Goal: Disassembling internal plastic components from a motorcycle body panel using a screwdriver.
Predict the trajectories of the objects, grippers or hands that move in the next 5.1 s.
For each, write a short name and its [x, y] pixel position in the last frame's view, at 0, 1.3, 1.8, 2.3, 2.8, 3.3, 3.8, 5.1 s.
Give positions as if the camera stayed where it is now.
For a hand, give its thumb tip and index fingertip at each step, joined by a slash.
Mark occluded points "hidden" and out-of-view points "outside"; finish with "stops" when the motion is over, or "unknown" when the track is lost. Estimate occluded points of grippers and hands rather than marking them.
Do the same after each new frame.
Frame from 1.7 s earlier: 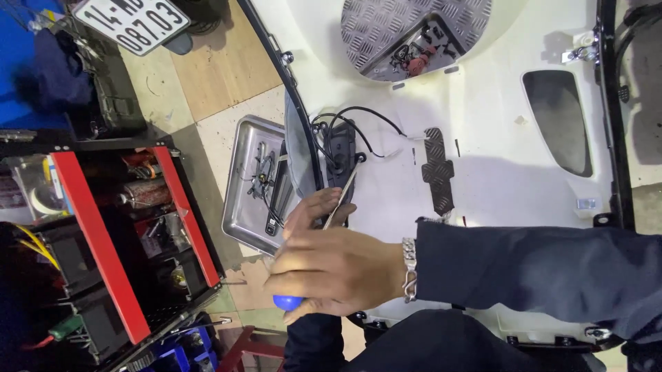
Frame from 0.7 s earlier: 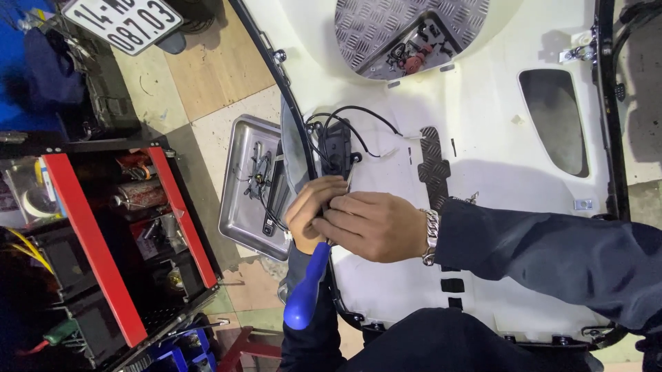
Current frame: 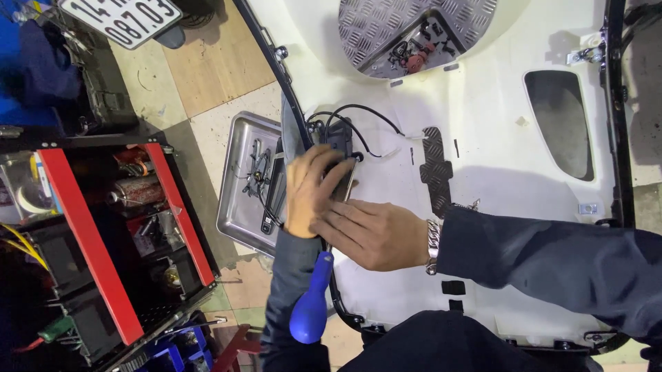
blue-handled screwdriver: [325, 256] [475, 128] [611, 177] [613, 184] [449, 123] [354, 110] [351, 118] [221, 135]
white motorcycle body panel: [453, 137] [453, 137] [453, 137] [453, 137] [436, 144] [431, 149] [431, 149] [391, 165]
left hand: [351, 175]/[353, 166] [278, 189]/[277, 184] [362, 78]/[363, 74] [346, 58]/[349, 55] [310, 97]/[328, 92] [303, 103]/[319, 113] [303, 102]/[320, 123] [203, 121]/[241, 133]
right hand: [330, 235]/[317, 223] [483, 131]/[478, 119] [643, 138]/[622, 143] [644, 142]/[613, 169] [413, 121]/[414, 111] [330, 119]/[330, 112] [323, 124]/[326, 121] [303, 122]/[278, 97]

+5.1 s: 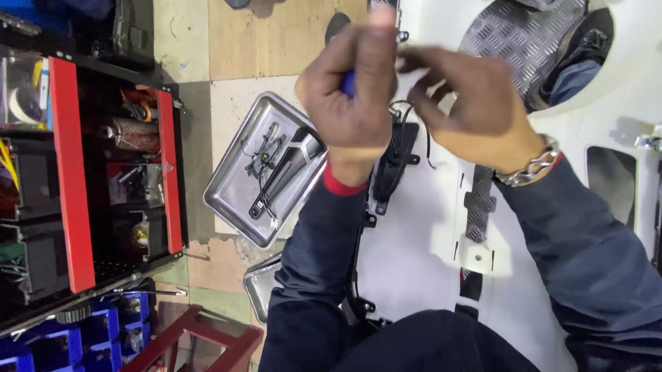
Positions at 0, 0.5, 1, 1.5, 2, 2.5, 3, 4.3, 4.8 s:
blue-handled screwdriver: [354, 83] [381, 87] [374, 81] [358, 71] [357, 80] [384, 56] [419, 63] [527, 62] [543, 105]
left hand: [411, 49]/[409, 81] [382, 91]/[407, 41] [382, 69]/[385, 27] [396, 72]/[365, 41] [399, 82]/[368, 41] [407, 66]/[390, 5] [376, 112]/[380, 97] [402, 121]/[407, 104] [455, 112]/[452, 111]
right hand: [415, 103]/[403, 70] [388, 106]/[384, 96] [383, 82]/[362, 78] [376, 92]/[366, 67] [380, 99]/[370, 69] [411, 69]/[387, 62] [430, 38]/[406, 51] [566, 29]/[517, 88] [592, 74]/[585, 107]

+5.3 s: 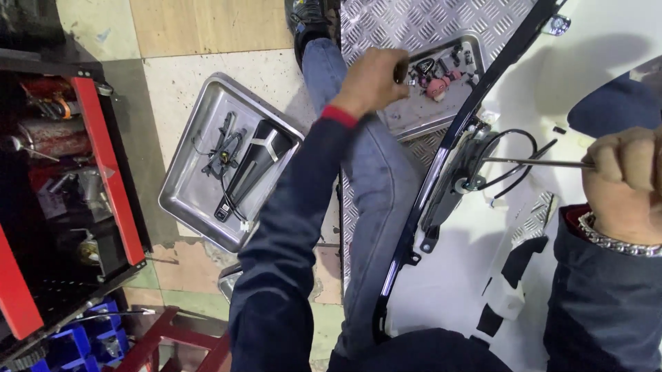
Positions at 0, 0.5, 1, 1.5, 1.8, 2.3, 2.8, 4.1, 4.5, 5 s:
blue-handled screwdriver: [595, 165] [639, 151] outside [541, 371] [523, 367] [472, 361] outside [398, 240] [404, 242] [393, 221]
left hand: [402, 82]/[403, 66] [411, 118]/[418, 99] [402, 252]/[398, 234] [407, 250]/[403, 239] [407, 249]/[405, 239] [408, 249]/[406, 238] [411, 255]/[407, 235] [394, 241]/[386, 227] [397, 240]/[390, 230] [399, 240]/[388, 238]
right hand: outside outside/[638, 167] outside/[519, 365] outside/[517, 347] outside/[499, 331] outside/[564, 285] outside [395, 264]/[403, 263] [394, 264]/[405, 265] [388, 254]/[397, 249]

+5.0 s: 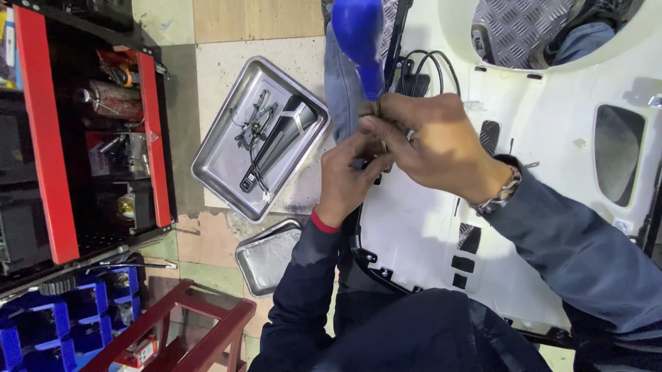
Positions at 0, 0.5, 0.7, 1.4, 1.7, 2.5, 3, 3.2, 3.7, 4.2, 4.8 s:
blue-handled screwdriver: [373, 91] [382, 82] [382, 89] [433, 103] [428, 123] [423, 124] [416, 129] stops
left hand: [388, 160]/[379, 154] [392, 160]/[387, 148] [391, 157]/[382, 138] [382, 165]/[384, 169] [388, 163]/[382, 161] [393, 165]/[378, 167] [391, 161]/[386, 164] [389, 157]/[381, 161] [386, 163]/[381, 160] [387, 162]/[379, 160] [389, 168]/[389, 170]
right hand: [369, 125]/[377, 120] [379, 118]/[378, 109] [375, 127]/[370, 96] [428, 102]/[432, 140] [407, 147]/[420, 159] [398, 159]/[421, 158] stops

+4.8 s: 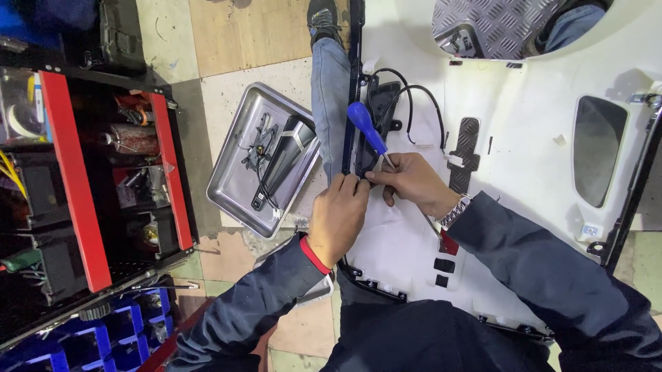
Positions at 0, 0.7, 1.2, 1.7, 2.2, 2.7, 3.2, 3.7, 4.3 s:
blue-handled screwdriver: [383, 151] [374, 145] [225, 162] [251, 177] [287, 182] [307, 175] [357, 195] [309, 100] [376, 67]
black plastic light housing with wires: [379, 120] [379, 120] [379, 120] [379, 120] [379, 120] [379, 120] [379, 120] [409, 116] [423, 141]
left hand: [360, 187]/[361, 189] [381, 140]/[366, 162] [213, 154]/[222, 150] [257, 169]/[246, 157] [295, 178]/[283, 160] [310, 166]/[301, 147] [359, 201]/[361, 187] [336, 102]/[328, 98] [375, 82]/[380, 72]
right hand: [367, 177]/[389, 178] [367, 180]/[385, 181] [368, 183]/[372, 177] [369, 184]/[373, 178] [369, 185]/[372, 178] [373, 198]/[361, 173] [376, 199]/[367, 174] [387, 180]/[391, 165] [410, 182]/[421, 160]

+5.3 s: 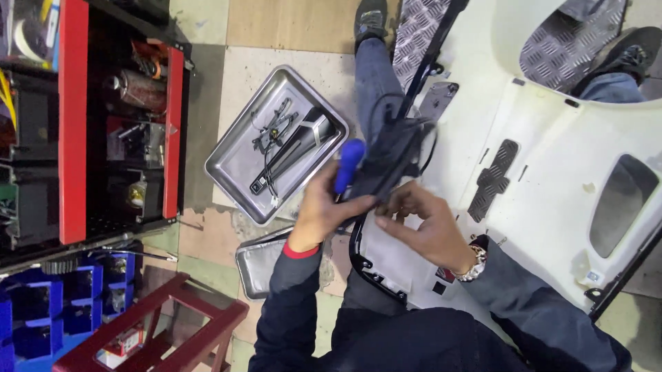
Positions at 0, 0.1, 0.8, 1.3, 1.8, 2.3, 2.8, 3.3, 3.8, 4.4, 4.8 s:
blue-handled screwdriver: [341, 184] [319, 189] [252, 157] [354, 167] [363, 204] [340, 216] [329, 222] [349, 212] [358, 236] [338, 259] [332, 272]
white motorcycle body panel: [515, 145] [515, 145] [515, 145] [489, 160] [498, 148] [479, 136] [541, 102] [534, 139] [508, 182] [478, 185] [466, 190]
black plastic light housing with wires: [387, 161] [356, 162] [277, 133] [298, 145] [298, 145] [298, 145] [298, 145] [298, 145] hidden hidden hidden
left hand: [378, 203]/[360, 174] [348, 205]/[340, 185] [261, 151]/[256, 158] [360, 166]/[359, 151] [386, 218]/[375, 210] [356, 225]/[355, 221] [353, 225]/[351, 199] [374, 210]/[360, 215] [379, 239]/[369, 243] [361, 258]/[352, 268] [356, 271]/[346, 279]
right hand: [381, 221]/[395, 206] [373, 227]/[382, 216] [403, 268]/[401, 257] [445, 247]/[444, 235] [449, 274]/[455, 279] [624, 284]/[637, 275] [605, 302]/[639, 269] [639, 289]/outside [640, 309]/[640, 292] [615, 294]/[613, 280] [610, 290]/[607, 275]

